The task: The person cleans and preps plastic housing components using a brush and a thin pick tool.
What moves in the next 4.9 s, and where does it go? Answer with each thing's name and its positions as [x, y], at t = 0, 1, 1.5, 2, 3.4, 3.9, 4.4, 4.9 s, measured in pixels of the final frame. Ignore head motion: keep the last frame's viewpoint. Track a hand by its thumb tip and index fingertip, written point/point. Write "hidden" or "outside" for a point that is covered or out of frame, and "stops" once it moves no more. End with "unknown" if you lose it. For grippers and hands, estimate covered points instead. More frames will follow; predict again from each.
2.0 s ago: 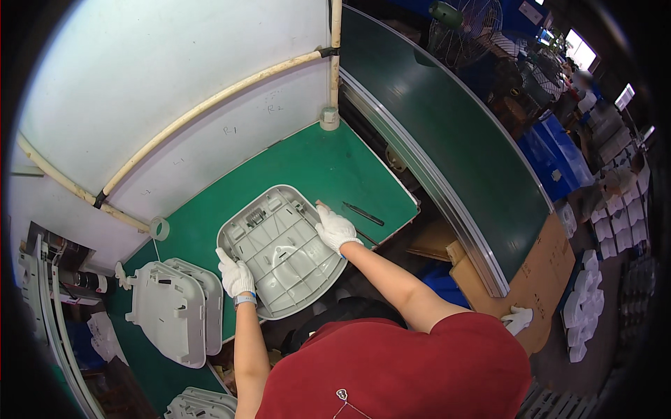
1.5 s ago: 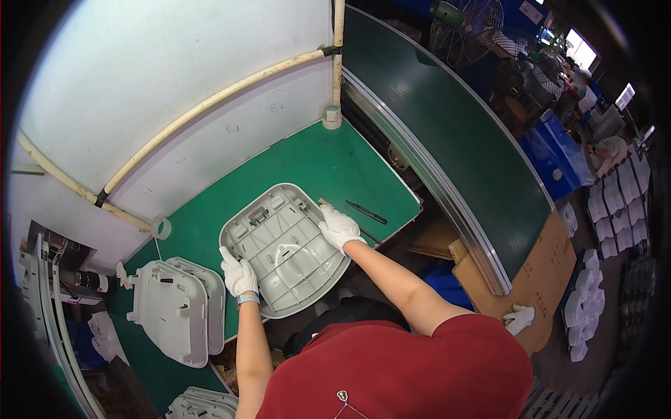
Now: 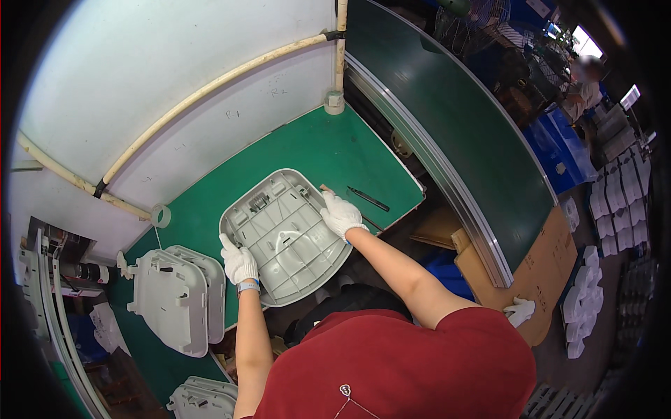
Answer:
left hand: [240, 250]/[219, 236] [240, 251]/[219, 237] [240, 251]/[220, 236] [240, 250]/[219, 236] [240, 249]/[220, 236] [240, 250]/[220, 236] [250, 262]/[222, 253] [280, 251]/[256, 231]
right hand: [323, 211]/[326, 197] [291, 239]/[292, 239] [323, 213]/[322, 208] [316, 221]/[318, 217] [280, 245]/[275, 235] [358, 202]/[358, 195] [353, 205]/[352, 198] [360, 200]/[360, 185]

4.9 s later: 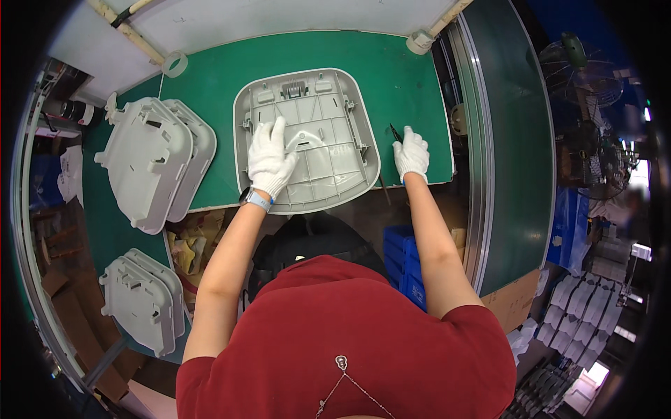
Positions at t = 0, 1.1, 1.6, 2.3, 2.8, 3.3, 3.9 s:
thin black pick tool: [399, 140] [326, 137] [324, 138] stops
left hand: [293, 151]/[279, 118] [316, 151]/[294, 127] [316, 150]/[295, 127] [315, 150]/[294, 128] [309, 143]/[296, 127] [299, 142]/[296, 127] unknown
right hand: [396, 146]/[405, 132] [325, 151]/[313, 142] [326, 151]/[316, 141] [327, 155]/[321, 139] stops

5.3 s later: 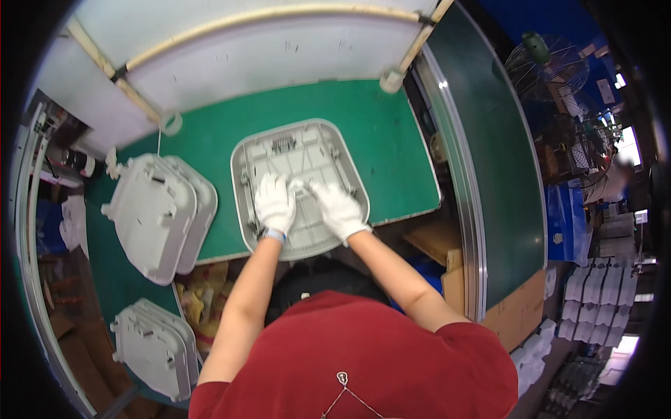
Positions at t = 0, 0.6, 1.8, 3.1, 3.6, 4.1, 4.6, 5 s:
thin black pick tool: [313, 193] [372, 197] stops
long-handled brush: hidden hidden [372, 209] [363, 210] [346, 222] [355, 221] [384, 213] [382, 209]
left hand: [290, 192]/[284, 179] [287, 194]/[283, 178] [286, 188]/[287, 179] [301, 186]/[294, 180] [333, 224]/[331, 222] [333, 224]/[332, 220] [312, 205]/[302, 182] [312, 205]/[302, 183]
right hand: [327, 201]/[314, 184] [369, 199]/[368, 185] [355, 221]/[351, 224] [358, 216]/[354, 208] [348, 224]/[346, 220] [361, 220]/[369, 222] [358, 220]/[363, 219] [357, 219]/[361, 218]

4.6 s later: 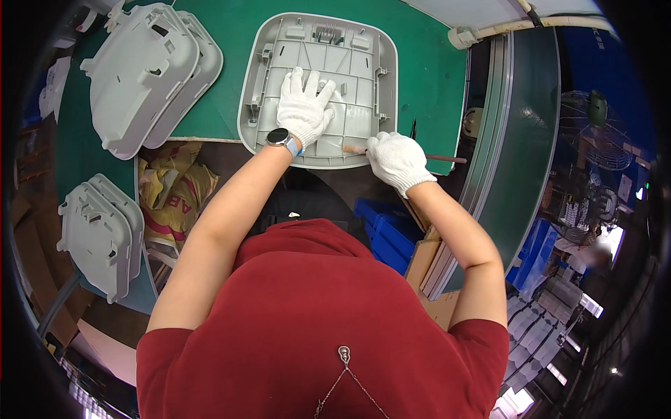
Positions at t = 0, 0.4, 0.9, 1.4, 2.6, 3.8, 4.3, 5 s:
gray plastic housing: [320, 91] [319, 92] [320, 91] [319, 91] [352, 92] [354, 96] [357, 63] [140, 81]
long-handled brush: [405, 155] [405, 150] [409, 143] [406, 137] [431, 106] hidden [421, 107] [427, 96]
left hand: [329, 110]/[329, 82] [329, 111]/[329, 82] [330, 110]/[329, 81] [328, 116]/[326, 86] [301, 152]/[288, 116] [289, 158]/[276, 126] [305, 107]/[293, 96] [64, 172]/[71, 151]
right hand: [374, 149]/[379, 149] [374, 148]/[377, 148] [376, 132]/[383, 133] [401, 137]/[401, 127] [427, 111]/[429, 93] [412, 98]/[411, 87] [401, 88]/[398, 84] [224, 62]/[243, 43]

